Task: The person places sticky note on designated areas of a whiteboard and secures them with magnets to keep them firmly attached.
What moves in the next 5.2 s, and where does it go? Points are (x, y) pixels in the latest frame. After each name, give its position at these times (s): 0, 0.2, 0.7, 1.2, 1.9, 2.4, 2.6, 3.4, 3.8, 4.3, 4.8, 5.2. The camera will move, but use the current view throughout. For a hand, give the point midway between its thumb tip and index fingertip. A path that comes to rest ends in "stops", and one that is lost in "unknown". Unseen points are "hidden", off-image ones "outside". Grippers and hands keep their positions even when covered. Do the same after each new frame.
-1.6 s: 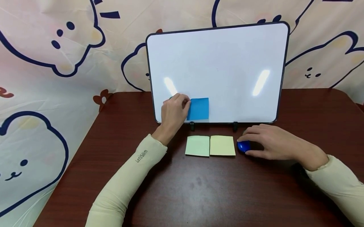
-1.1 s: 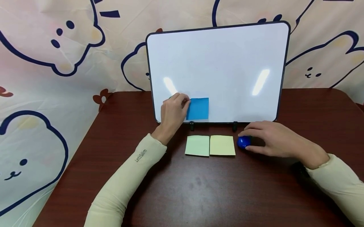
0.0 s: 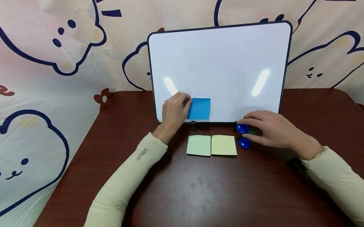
blue round magnet: (242, 129) (242, 127) (239, 125) (238, 124) (236, 124) (233, 126) (232, 128) (222, 131) (219, 131) (218, 131) (215, 130) (211, 129)
right hand: (239, 131) (238, 130) (235, 128) (234, 126) (231, 126) (229, 129) (227, 130) (217, 133) (214, 134) (213, 133) (210, 132) (206, 131)

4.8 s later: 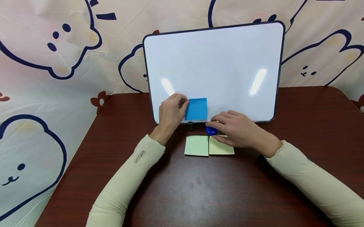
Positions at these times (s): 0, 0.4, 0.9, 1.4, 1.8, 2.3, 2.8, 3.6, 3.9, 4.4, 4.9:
blue round magnet: (212, 130) (208, 129) (206, 124) (205, 117) (205, 113) (205, 110) (203, 107) (201, 101) (198, 101) stops
right hand: (206, 133) (203, 131) (201, 126) (201, 119) (200, 116) (200, 113) (198, 110) (196, 102) (193, 103) stops

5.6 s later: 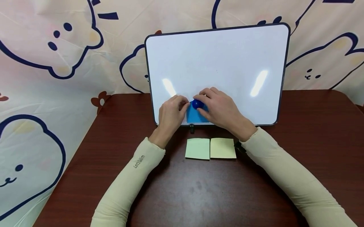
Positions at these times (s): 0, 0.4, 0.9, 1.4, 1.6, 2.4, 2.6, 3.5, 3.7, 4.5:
left hand: (185, 103) (185, 103) (184, 103) (184, 103) (184, 104) (185, 131) (186, 136) (184, 141) stops
right hand: (192, 105) (194, 116) (202, 129) (205, 139) (206, 142) (222, 145) (226, 144) (237, 148) stops

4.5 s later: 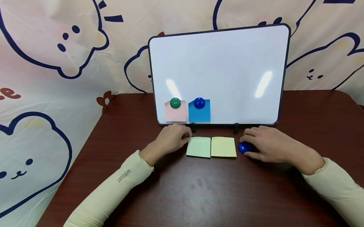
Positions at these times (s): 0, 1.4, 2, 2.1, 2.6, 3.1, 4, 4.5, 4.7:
light green sticky note: (198, 147) (197, 144) (197, 137) (197, 136) (197, 135) (196, 133) (198, 131) (200, 127) (202, 124)
left hand: (187, 139) (188, 131) (185, 125) (185, 125) (184, 126) (182, 124) (186, 121) (187, 116) (188, 115)

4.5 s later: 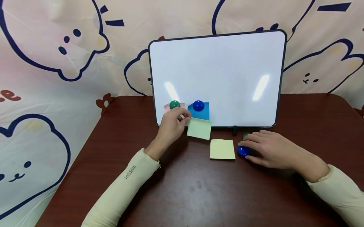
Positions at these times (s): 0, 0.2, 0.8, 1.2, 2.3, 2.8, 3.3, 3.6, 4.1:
blue round magnet: (243, 151) (245, 150) (245, 150) (246, 151) (248, 149) (248, 149) (247, 143) (249, 135) (248, 133)
light green sticky note: (200, 129) (202, 126) (209, 123) (213, 122) (220, 118) (223, 113) stops
left hand: (186, 118) (187, 117) (194, 115) (199, 114) (206, 110) (209, 105) stops
right hand: (240, 152) (241, 151) (241, 151) (242, 151) (244, 151) (245, 150) (243, 144) (244, 135) (243, 133)

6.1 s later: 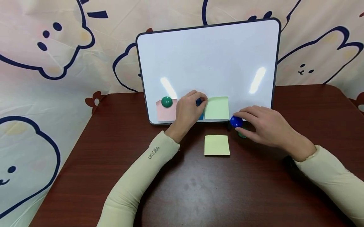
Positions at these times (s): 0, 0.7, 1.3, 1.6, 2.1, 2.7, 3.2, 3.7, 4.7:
blue round magnet: (236, 122) (233, 114) (232, 112) (232, 111) (228, 108) (224, 104) (222, 102) (218, 100) (217, 100)
right hand: (231, 123) (229, 115) (228, 114) (228, 113) (223, 110) (219, 107) (218, 104) (213, 102) (214, 102)

